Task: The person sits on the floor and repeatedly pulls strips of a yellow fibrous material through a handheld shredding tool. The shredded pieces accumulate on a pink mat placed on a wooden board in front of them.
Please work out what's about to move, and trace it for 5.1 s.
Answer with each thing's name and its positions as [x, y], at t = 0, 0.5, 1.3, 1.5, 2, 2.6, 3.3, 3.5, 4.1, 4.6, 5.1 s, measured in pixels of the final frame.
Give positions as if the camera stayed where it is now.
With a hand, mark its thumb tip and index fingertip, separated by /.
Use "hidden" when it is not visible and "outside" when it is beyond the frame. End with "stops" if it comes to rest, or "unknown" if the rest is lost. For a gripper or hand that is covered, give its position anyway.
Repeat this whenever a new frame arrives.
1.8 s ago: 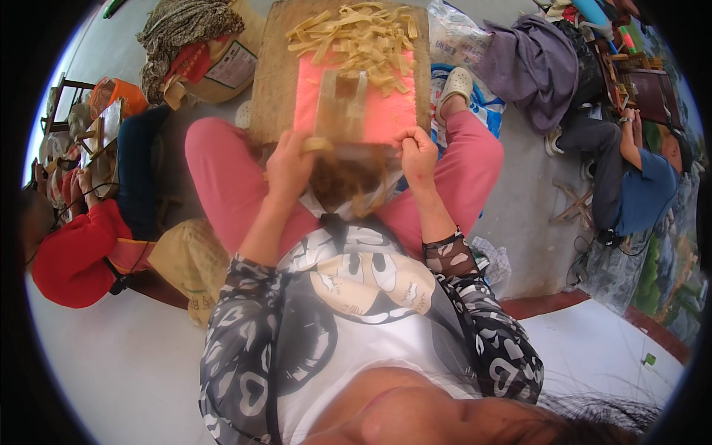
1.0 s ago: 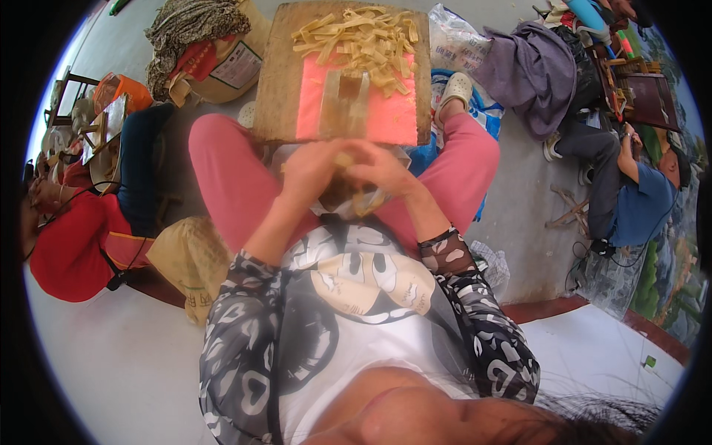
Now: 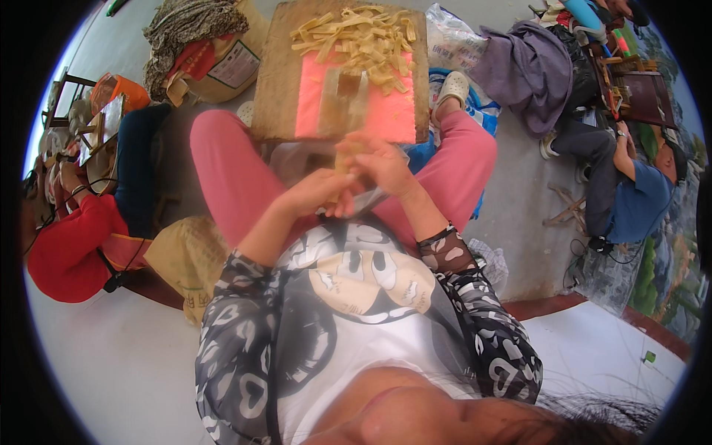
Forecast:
yellow fibrous strip: [345, 162] [351, 159] [344, 174] [329, 160] [327, 158] [334, 165] [348, 158] [350, 160] [339, 167] [340, 166] [339, 112]
left hand: [351, 173]/[355, 195] [343, 162]/[346, 152] [334, 166]/[340, 164] [325, 162]/[325, 161] [321, 158]/[320, 157] [334, 167]/[329, 170] [334, 159]/[332, 174] [334, 164]/[332, 177] [339, 164]/[334, 166] [327, 163]/[323, 165] [316, 121]/[323, 110]
right hand: [357, 156]/[346, 139] [361, 149]/[349, 149] [343, 152]/[331, 154] [333, 157]/[328, 156] [332, 164]/[331, 157] [334, 152]/[326, 163] [363, 129]/[367, 131] [363, 128]/[367, 129] [338, 149]/[341, 146] [348, 139]/[352, 134] [357, 121]/[355, 117]

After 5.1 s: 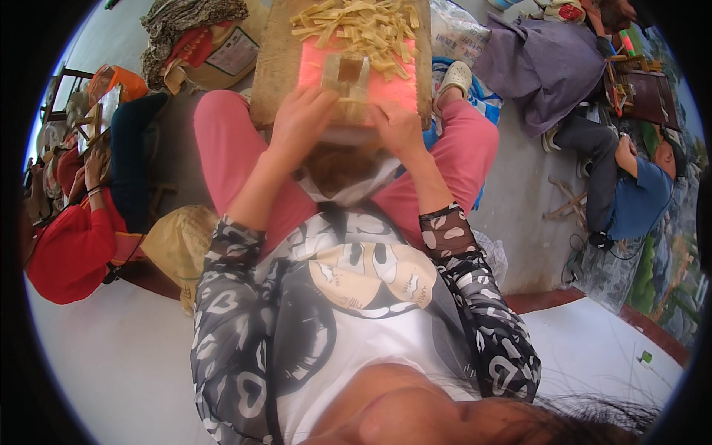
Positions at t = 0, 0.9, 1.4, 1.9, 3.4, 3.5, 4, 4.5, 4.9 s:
yellow fibrous strip: [350, 102] [331, 138] [335, 160] [354, 148] [350, 149] [353, 149] [357, 165] [357, 159] [353, 103]
left hand: [327, 111]/[334, 101] [304, 133]/[311, 118] [321, 142]/[330, 139] [339, 150]/[338, 144] [345, 159]/[339, 161] [346, 155]/[341, 162] [352, 156]/[349, 157] [343, 158]/[335, 157] [329, 110]/[336, 100]
right hand: [369, 112]/[368, 108] [359, 150]/[355, 161] [346, 168]/[335, 151] [363, 138]/[353, 142] [359, 147]/[349, 148] [366, 136]/[361, 138] [367, 133]/[372, 135] [372, 128]/[378, 127] [371, 114]/[375, 107]

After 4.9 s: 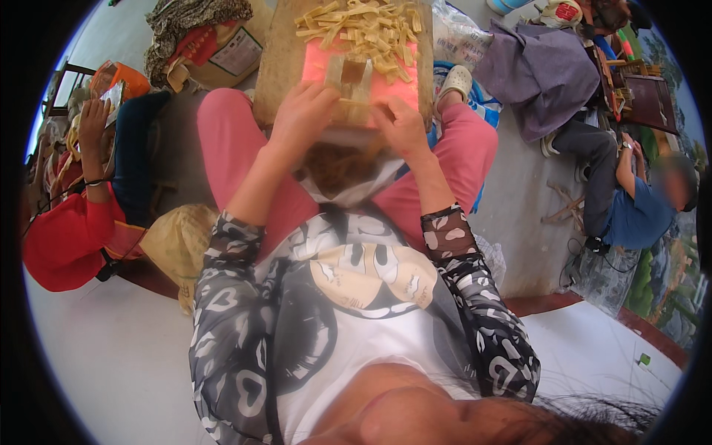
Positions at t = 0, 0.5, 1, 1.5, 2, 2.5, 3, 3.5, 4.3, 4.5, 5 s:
yellow fibrous strip: [354, 103] [348, 113] [343, 135] [334, 154] [353, 155] [345, 142] [364, 153] [361, 163] [351, 98] [349, 105] [346, 125]
left hand: [329, 110]/[336, 100] [321, 121]/[329, 108] [318, 133]/[327, 114] [325, 138]/[333, 129] [348, 150]/[349, 142] [337, 142]/[332, 140] [348, 153]/[343, 164] [352, 156]/[348, 159] [328, 107]/[334, 97] [325, 112]/[333, 102] [327, 123]/[333, 124]
right hand: [371, 114]/[375, 107] [368, 115]/[374, 109] [358, 144]/[353, 152] [338, 161]/[334, 149] [356, 137]/[351, 139] [352, 147]/[344, 143] [379, 119]/[380, 123] [360, 134]/[366, 134] [369, 108]/[370, 99] [366, 111]/[366, 106] [368, 126]/[363, 126]

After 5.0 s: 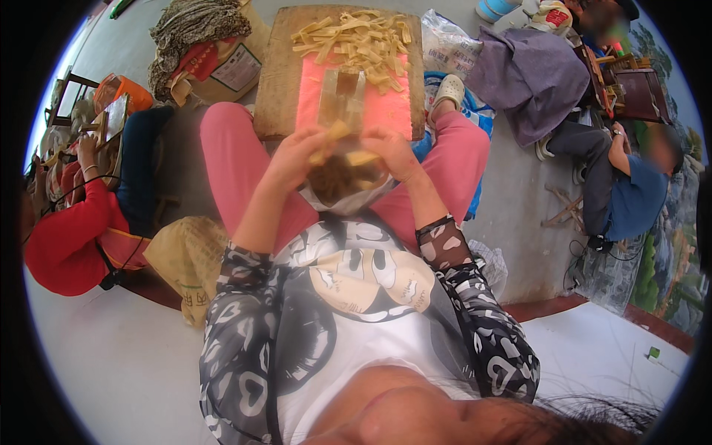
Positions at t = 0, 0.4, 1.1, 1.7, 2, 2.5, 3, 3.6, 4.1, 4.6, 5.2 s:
yellow fibrous strip: [343, 137] [346, 153] [346, 123] [346, 121] [344, 118] [337, 148] [357, 171] [339, 157] [332, 158] [344, 146] [343, 158]
left hand: [325, 135]/[330, 136] [335, 141]/[337, 141] [334, 114]/[335, 110] [339, 113]/[339, 109] [336, 111]/[333, 107] [324, 146]/[332, 142] [337, 156]/[344, 156] [327, 155]/[337, 136] [322, 149]/[331, 140] [327, 145]/[333, 138] [338, 159]/[338, 154]
right hand: [364, 137]/[360, 138] [353, 141]/[351, 139] [355, 114]/[355, 107] [351, 116]/[348, 113] [352, 114]/[349, 113] [391, 81]/[388, 81] [363, 143]/[357, 143] [343, 160]/[342, 167] [341, 174]/[334, 151] [356, 147]/[347, 141] [345, 162]/[342, 153]

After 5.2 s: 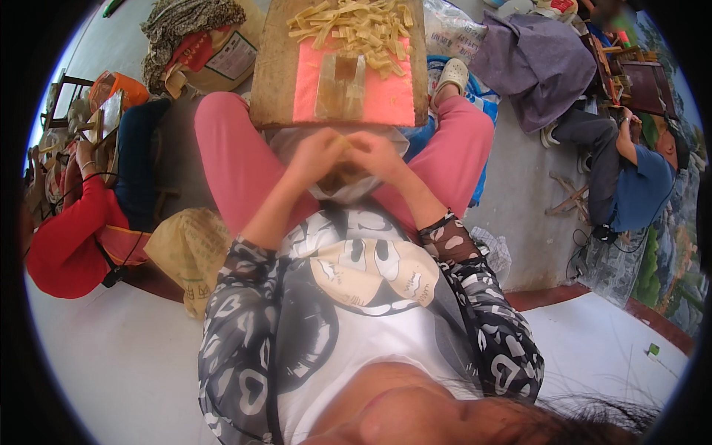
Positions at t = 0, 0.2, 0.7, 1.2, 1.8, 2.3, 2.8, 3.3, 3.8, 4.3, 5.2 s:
yellow fibrous strip: [344, 145] [345, 141] [349, 139] [364, 144] [358, 153] [355, 142] [354, 99] [347, 123] [350, 134] [339, 149] [348, 142]
left hand: [338, 146]/[339, 140] [336, 142]/[335, 134] [346, 149]/[338, 150] [346, 148]/[344, 155] [349, 150]/[343, 152] [332, 142]/[330, 142] [329, 104]/[336, 96] [339, 133]/[340, 123] [338, 144]/[343, 128] [332, 133]/[336, 128] [341, 144]/[340, 141]
right hand: [346, 149]/[343, 139] [350, 147]/[343, 139] [355, 135]/[348, 138] [383, 112]/[386, 118] [365, 126]/[370, 126] [369, 128]/[371, 128] [368, 102]/[371, 103] [362, 127]/[360, 128] [358, 140]/[352, 144] [347, 158]/[340, 142] [350, 143]/[349, 133]

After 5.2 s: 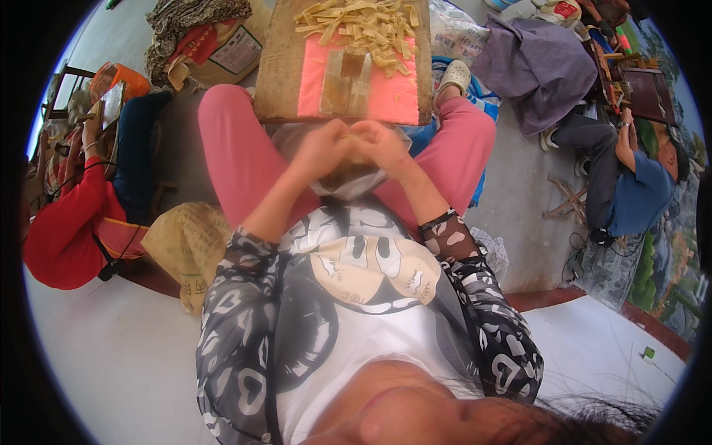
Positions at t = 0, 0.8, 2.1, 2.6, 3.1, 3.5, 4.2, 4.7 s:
yellow fibrous strip: [350, 139] [355, 134] [358, 155] [355, 92] [358, 115] [345, 130] [363, 115] [339, 107]
left hand: [343, 141]/[343, 138] [352, 145]/[344, 145] [352, 147]/[347, 150] [331, 98]/[334, 89] [338, 125]/[346, 111] [328, 130]/[335, 112] [348, 121]/[360, 102] [325, 104]/[335, 91]
right hand: [353, 140]/[352, 130] [361, 127]/[352, 129] [365, 121]/[370, 119] [375, 103]/[378, 95] [367, 118]/[367, 116] [359, 133]/[356, 137] [418, 143]/[396, 103] [364, 133]/[352, 111]

